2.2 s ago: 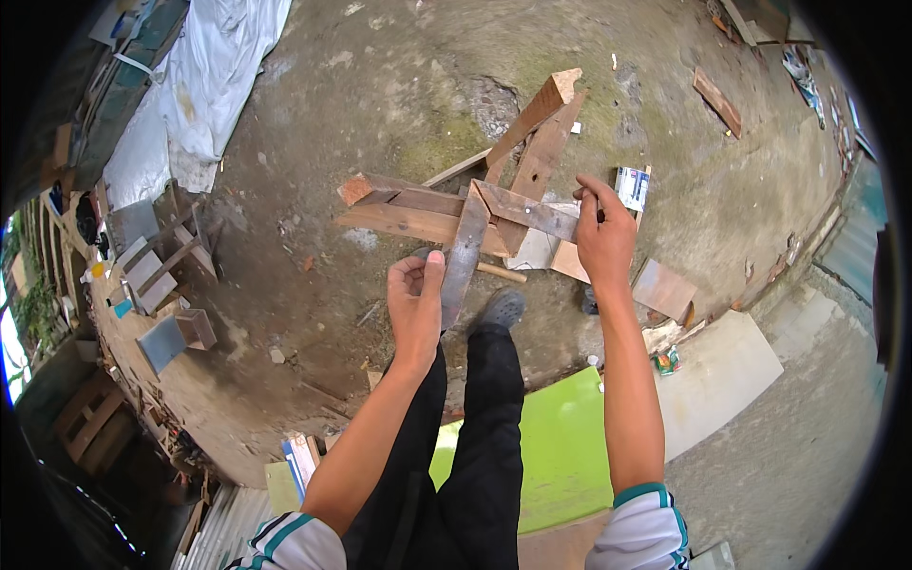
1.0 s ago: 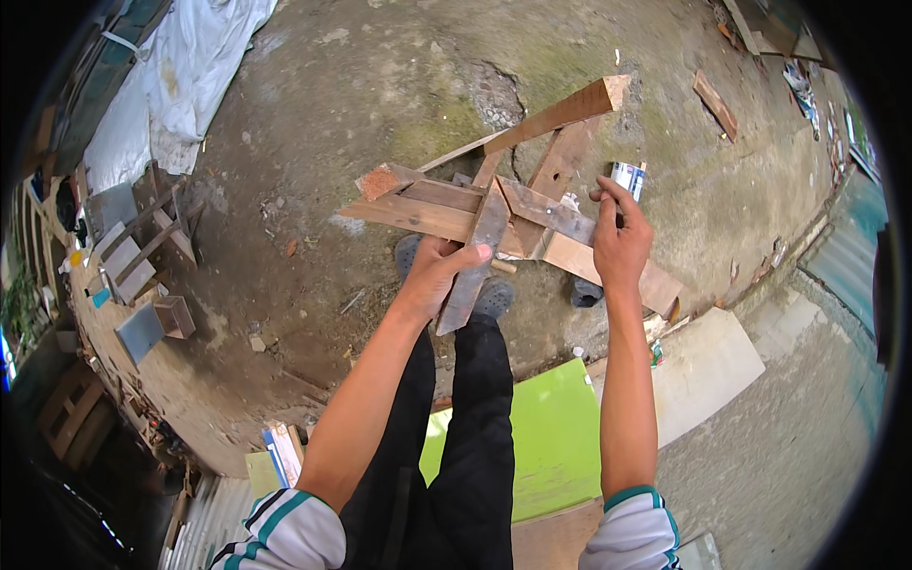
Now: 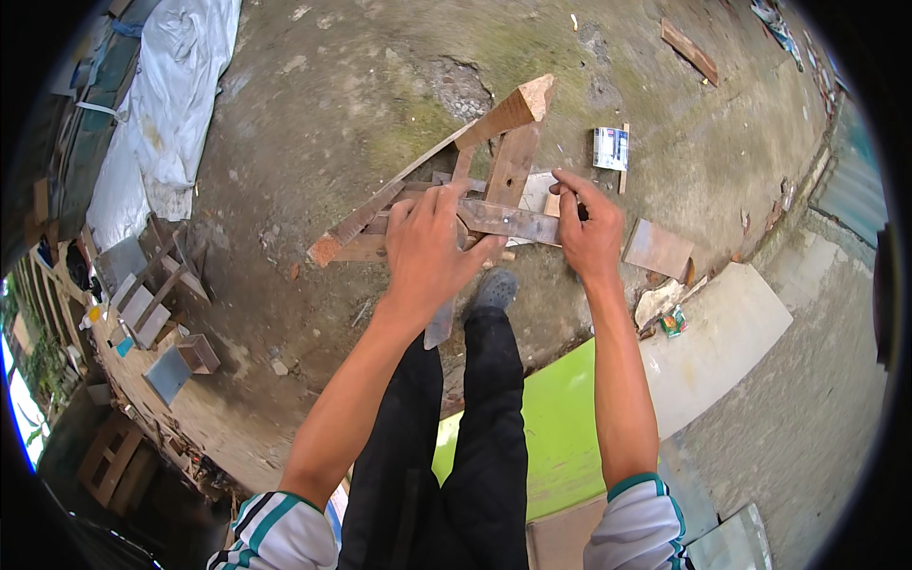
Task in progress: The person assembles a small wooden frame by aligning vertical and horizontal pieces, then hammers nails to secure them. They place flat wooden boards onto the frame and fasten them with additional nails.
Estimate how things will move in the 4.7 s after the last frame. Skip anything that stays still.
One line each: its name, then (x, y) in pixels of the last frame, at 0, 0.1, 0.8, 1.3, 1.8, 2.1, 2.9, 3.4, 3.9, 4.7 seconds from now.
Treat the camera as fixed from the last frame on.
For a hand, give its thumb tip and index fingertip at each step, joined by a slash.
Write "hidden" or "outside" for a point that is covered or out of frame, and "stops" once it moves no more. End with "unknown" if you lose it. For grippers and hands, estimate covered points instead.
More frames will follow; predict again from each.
wooden frame: (463, 185) (468, 186) (474, 239) (470, 252) (482, 262) (494, 268) (467, 249) (534, 153) (541, 136) (535, 135)
long light plywood board: (551, 205) (551, 205) (551, 205) (551, 205) (551, 205) (551, 205) (551, 205) (551, 205) (551, 205) (565, 273)
left hand: (494, 244)/(466, 183) (494, 252)/(467, 197) (513, 302)/(494, 260) (509, 336)/(501, 281) (517, 341)/(506, 296) (513, 370)/(516, 348) (454, 233)/(438, 248) (525, 164)/(511, 171) (531, 140)/(522, 143) (514, 153)/(511, 152)
right hand: (567, 188)/(559, 171) (572, 201)/(563, 181) (584, 183)/(544, 198) (556, 239)/(520, 251) (562, 239)/(529, 244) (558, 233)/(523, 250) (448, 401)/(448, 386) (581, 263)/(576, 258) (565, 184)/(568, 181) (554, 192)/(570, 185)

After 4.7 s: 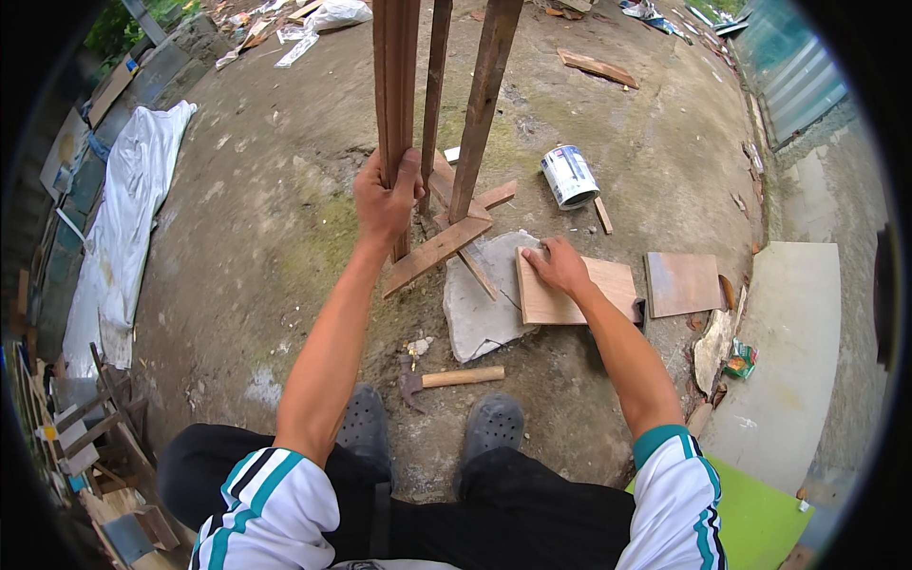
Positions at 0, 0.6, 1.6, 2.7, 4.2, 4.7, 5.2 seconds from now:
wooden frame: (435, 114) (412, 127) (465, 140) (469, 134) (442, 141) (442, 146) (433, 151)
long light plywood board: (577, 289) (575, 275) (506, 293) (474, 294) stops
grey-stained wooden board: (683, 284) (683, 284) (683, 284) (683, 284) (682, 282) (689, 280) (661, 270)
left hand: (416, 151)/(418, 162) (368, 163)/(366, 180) (427, 172)/(424, 192) (412, 186)/(408, 206) (394, 184)/(392, 202) (385, 175)/(386, 197) (382, 169)/(383, 191)
right hand: (526, 255)/(544, 243) (526, 309)/(540, 279) (537, 317)/(526, 332) (509, 333)/(519, 341) (666, 289)/(674, 320) (670, 284)/(671, 297) (669, 307)/(671, 299)

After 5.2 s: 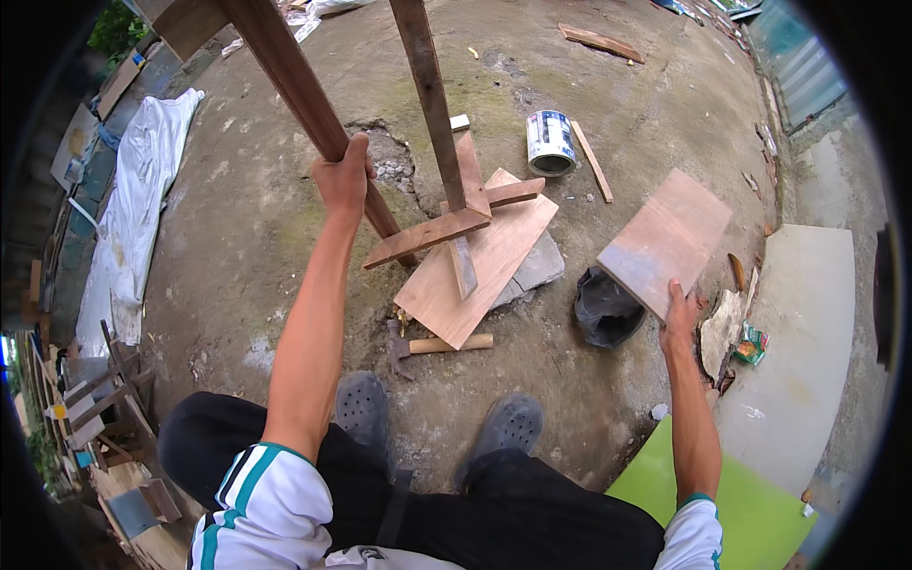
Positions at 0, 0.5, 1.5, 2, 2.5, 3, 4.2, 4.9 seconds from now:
wooden frame: (413, 114) (423, 116) (439, 123) (448, 122) (445, 115) (451, 119) (465, 120) (472, 147)
grey-stained wooden board: (665, 242) (527, 276) (462, 274) (458, 272) (453, 274) (451, 277) (451, 285) (451, 285)
left hand: (364, 133)/(366, 154) (374, 129)/(376, 147) (393, 139)/(393, 160) (399, 147)/(400, 158) (403, 150)/(403, 163) (406, 147)/(403, 164) (406, 158)/(400, 175) (478, 268)/(457, 219)
right hand: (674, 282)/(677, 275) (556, 320)/(556, 314) (498, 302)/(507, 325) (489, 301)/(493, 321) (475, 309)/(476, 323) (489, 295)/(504, 298) (487, 243)/(502, 223) (485, 243)/(505, 217)

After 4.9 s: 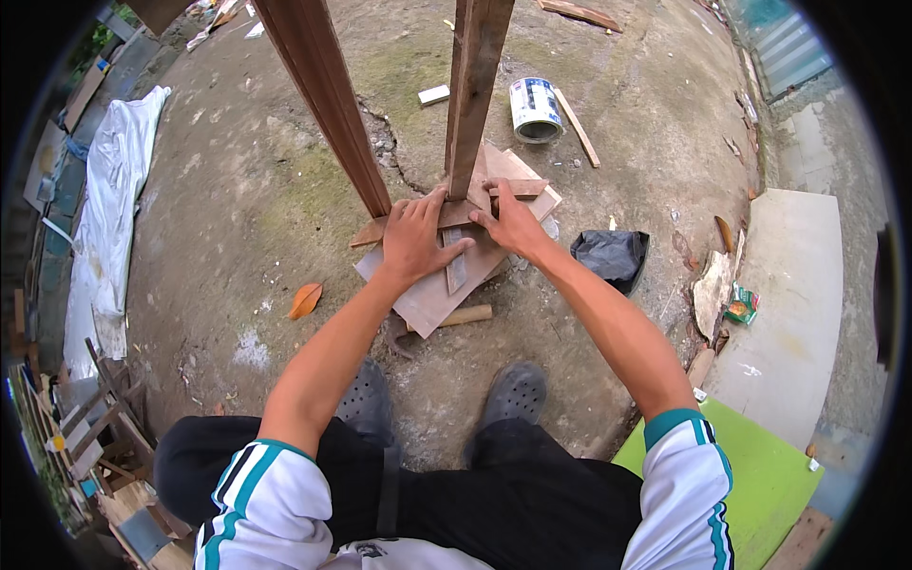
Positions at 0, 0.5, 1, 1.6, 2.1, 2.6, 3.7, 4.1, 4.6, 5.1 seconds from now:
wooden frame: (453, 114) (454, 123) (455, 121) (445, 127) (444, 127) (445, 132) (448, 126) (449, 123) (442, 130) (450, 135)
left hand: (468, 238)/(443, 188) (470, 243)/(445, 198) (472, 247)/(441, 196) (471, 246)/(442, 197) (470, 247)/(442, 205) (466, 244)/(446, 204) (453, 237)/(451, 208) (455, 225)/(455, 207) (459, 226)/(462, 214) (455, 219)/(457, 209)
right hand: (473, 212)/(491, 185) (549, 291)/(561, 288) (554, 332)/(562, 331) (525, 281)/(524, 267) (469, 208)/(468, 199) (466, 212)/(463, 202) (468, 222)/(468, 210) (470, 223)/(465, 208) (475, 225)/(458, 207) (489, 319)/(487, 303)

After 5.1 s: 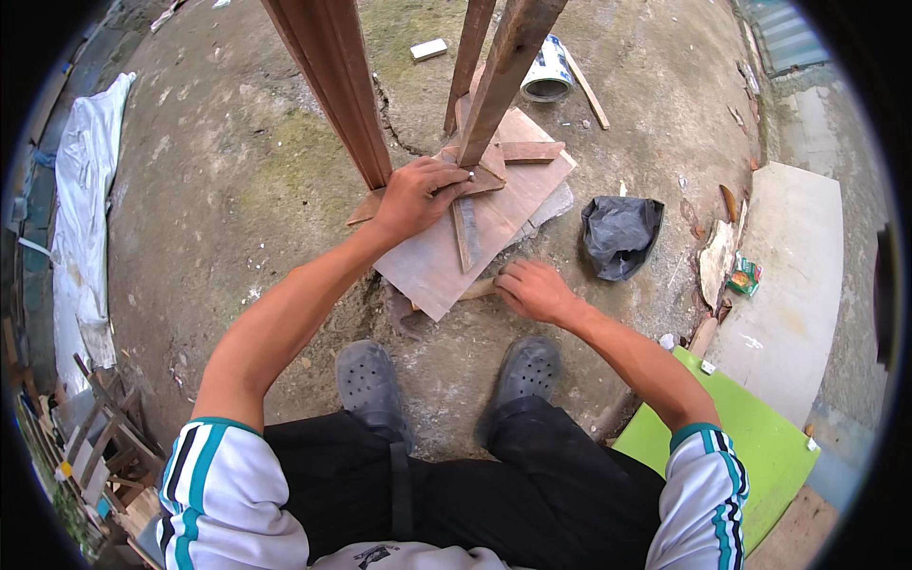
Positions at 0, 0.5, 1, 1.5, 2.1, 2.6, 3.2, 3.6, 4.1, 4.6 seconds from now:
wooden frame: (456, 93) (459, 87) (454, 88) (458, 87) (449, 66) (452, 77) (457, 59) (471, 48) (465, 62) (457, 73)
claw hammer with wooden handle: (462, 294) (419, 312) (444, 358) (561, 238) (528, 209) (529, 220) (518, 211) (533, 184) (531, 244) (534, 229)
right hand: (500, 292)/(497, 276) (454, 327)/(443, 307) (460, 370)/(459, 350) (533, 243)/(541, 244) (498, 220)/(500, 222) (506, 223)/(508, 212) (506, 215)/(508, 187) (528, 189)/(541, 163) (513, 229)/(526, 217) (502, 218)/(507, 211)

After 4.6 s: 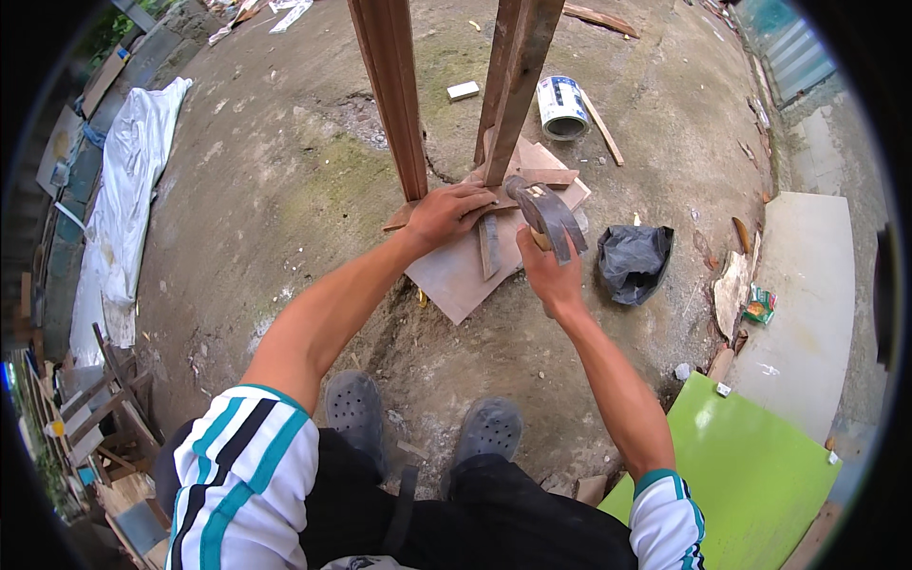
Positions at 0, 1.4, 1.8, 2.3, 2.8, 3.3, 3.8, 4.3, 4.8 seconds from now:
claw hammer with wooden handle: (544, 225) (532, 232) (524, 226) (537, 214) (533, 213) (558, 147) (553, 136) (559, 127) (554, 119)
left hand: (481, 213)/(492, 198) (484, 214)/(496, 199) (484, 214)/(495, 199) (485, 219)/(493, 199) (479, 217)/(482, 186) (482, 215)/(483, 185) (483, 218)/(478, 181) (487, 114)/(501, 107) outside/(585, 31)
right hand: (520, 228)/(525, 224) (512, 234)/(516, 229) (512, 235)/(516, 223) (513, 222)/(523, 211) (513, 221)/(522, 209) (530, 133)/(536, 131) (527, 107)/(527, 112) (525, 113)/(522, 120) (517, 114)/(516, 119)

